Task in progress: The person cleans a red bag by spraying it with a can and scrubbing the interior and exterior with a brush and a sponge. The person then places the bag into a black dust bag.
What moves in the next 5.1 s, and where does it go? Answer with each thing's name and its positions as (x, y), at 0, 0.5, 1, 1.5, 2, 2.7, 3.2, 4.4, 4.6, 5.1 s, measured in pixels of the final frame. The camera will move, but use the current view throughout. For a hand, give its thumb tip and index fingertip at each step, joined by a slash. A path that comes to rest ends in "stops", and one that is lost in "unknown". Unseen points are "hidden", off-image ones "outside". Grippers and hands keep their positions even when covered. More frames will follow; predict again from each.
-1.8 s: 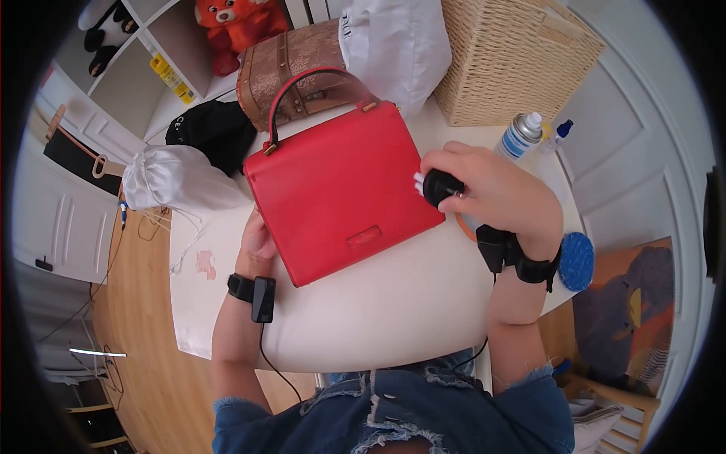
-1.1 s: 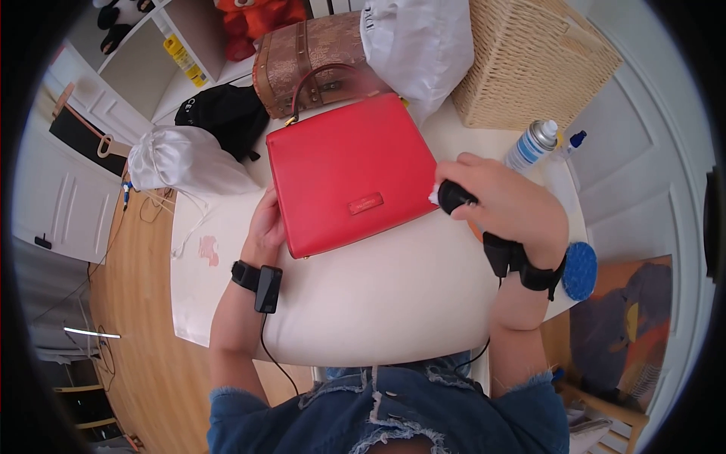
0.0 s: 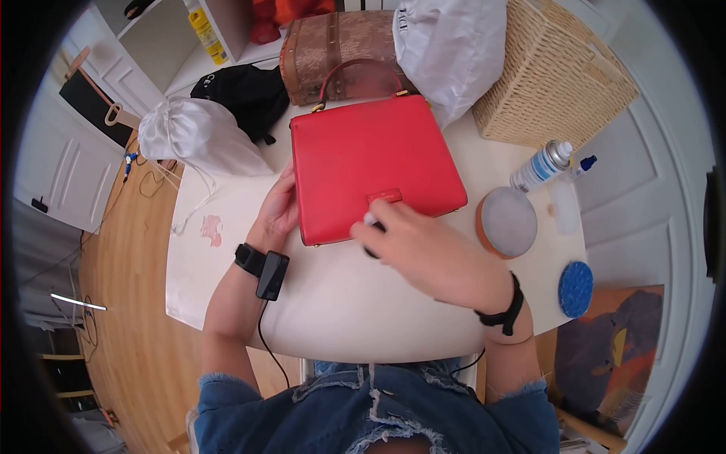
red leather handbag: (374, 167) (376, 172) (377, 177) (379, 186) (384, 179) (373, 179) (369, 181) (364, 179) stops
black round brush with white bristles: (374, 229) (368, 231) (454, 129) (442, 130) (279, 214) (310, 202) (425, 123) (342, 182) (312, 250) (386, 189)
left hand: (303, 169)/(313, 150) (299, 173)/(312, 142) (301, 180)/(315, 144) (302, 193)/(319, 153) (295, 189)/(321, 160) (302, 191)/(322, 149) (300, 189)/(322, 149) (300, 181)/(319, 144) stops
right hand: (391, 257)/(370, 237) (380, 254)/(366, 225) (453, 136)/(462, 111) (434, 137)/(449, 105) (289, 229)/(265, 190) (319, 218)/(305, 177) (419, 130)/(429, 94) (339, 211)/(332, 168) (325, 266)/(303, 234) (384, 206)/(385, 167)

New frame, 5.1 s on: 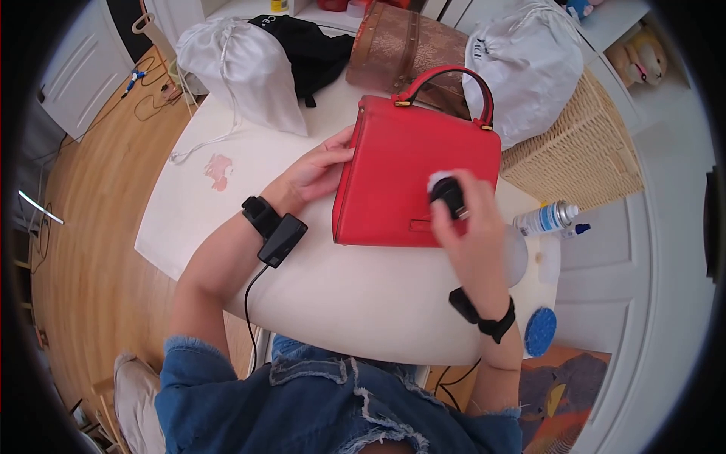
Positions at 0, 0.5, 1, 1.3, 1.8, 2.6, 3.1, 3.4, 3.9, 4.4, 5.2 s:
black round brush with white bristles: (447, 194) (462, 223) (365, 239) (470, 239) (422, 222) (465, 137) (555, 257) (538, 272) (538, 282) hidden hidden
round orange and gray sponge pad: (514, 257) (514, 257) (514, 257) (514, 257) (514, 257) (514, 257) (514, 257) (514, 257) (514, 257) (509, 257) (527, 177)
right hand: (437, 207)/(455, 174) (449, 238)/(461, 208) (358, 262)/(356, 228) (465, 252)/(470, 222) (420, 231)/(428, 197) (456, 146)/(474, 116) (547, 261)/(560, 245) (531, 281)/(540, 263) (530, 277)/(541, 260) (505, 263)/(529, 244) (546, 192)/(542, 184)

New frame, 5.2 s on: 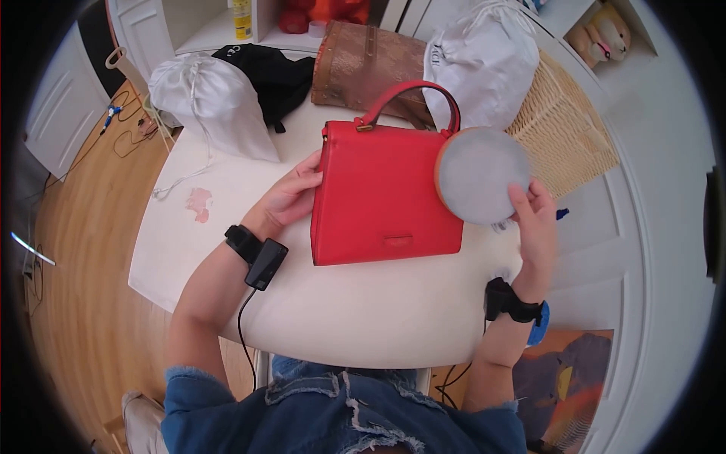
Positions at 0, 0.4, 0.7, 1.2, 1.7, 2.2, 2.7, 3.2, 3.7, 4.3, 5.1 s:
round orange and gray sponge pad: (483, 175) (452, 155) (435, 147) (388, 179) (368, 202) (375, 209) (373, 202) (373, 204) (373, 225) (419, 215) (484, 203)
right hand: (512, 185)/(508, 178) (482, 170)/(483, 167) (473, 167)/(492, 145) (437, 192)/(441, 167) (420, 214)/(414, 190) (429, 233)/(419, 202) (420, 228)/(410, 200) (413, 240)/(398, 214) (406, 253)/(393, 230) (434, 239)/(423, 210) (477, 229)/(483, 181)

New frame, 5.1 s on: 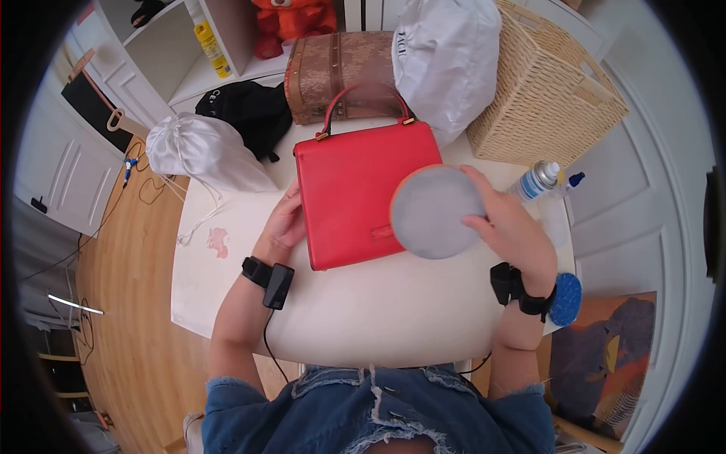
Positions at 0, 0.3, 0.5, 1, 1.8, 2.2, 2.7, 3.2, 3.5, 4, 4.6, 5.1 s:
round orange and gray sponge pad: (437, 211) (395, 233) (466, 203) (469, 180) (434, 180) (480, 154) (491, 150) (490, 154) (461, 215) (445, 224) (419, 219) (417, 207)
right hand: (468, 223)/(465, 171) (430, 240)/(420, 185) (492, 212)/(491, 166) (492, 197)/(497, 147) (469, 193)/(480, 142) (502, 172)/(521, 135) (514, 168)/(532, 132) (516, 172)/(528, 133) (494, 212)/(489, 175) (475, 223)/(475, 197) (452, 221)/(459, 194) (451, 216)/(458, 187)

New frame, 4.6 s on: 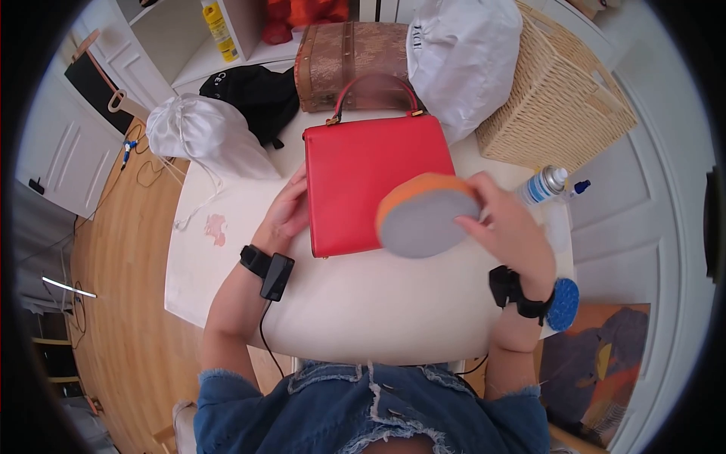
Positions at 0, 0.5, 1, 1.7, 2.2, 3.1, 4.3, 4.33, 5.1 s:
red leather handbag: (382, 183) (382, 184) (384, 188) (385, 195) (386, 199) (393, 203) (386, 207) stops
round orange and gray sponge pad: (429, 216) (428, 203) (447, 179) (457, 160) (453, 157) (356, 228) (462, 168) (461, 167) (449, 203)
left hand: (315, 177)/(325, 154) (313, 178)/(324, 153) (312, 182)/(326, 153) (310, 189)/(330, 158) (311, 193)/(331, 160) (316, 201)/(336, 170) stops
right hand: (462, 220)/(471, 193) (462, 214)/(470, 185) (480, 189)/(491, 155) (483, 179)/(501, 137) (486, 177)/(504, 138) (406, 236)/(392, 209) (500, 191)/(498, 154) (495, 192)/(492, 156) (490, 205)/(492, 156)

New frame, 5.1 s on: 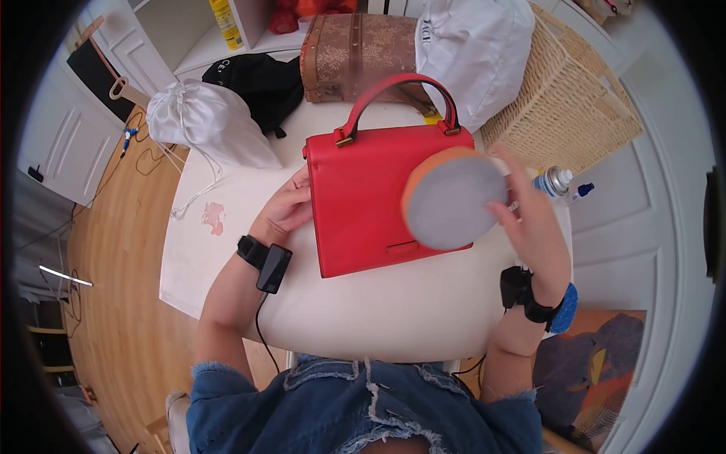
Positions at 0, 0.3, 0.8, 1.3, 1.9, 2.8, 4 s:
red leather handbag: (390, 199) (390, 197) (388, 187) (385, 179) (389, 184) (393, 180) (380, 188)
round orange and gray sponge pad: (455, 199) (494, 182) (493, 195) (481, 191) (473, 159) (324, 214) (517, 190)
left hand: (313, 191)/(334, 157) (313, 189)/(333, 156) (315, 177)/(331, 145) (315, 167)/(330, 145) (313, 172)/(332, 146) (315, 180)/(336, 152) (312, 179)/(337, 147)
right hand: (497, 203)/(501, 154) (529, 196)/(539, 158) (522, 208)/(529, 180) (511, 202)/(517, 170) (496, 182)/(508, 144) (368, 224)/(364, 176) (537, 213)/(557, 187)

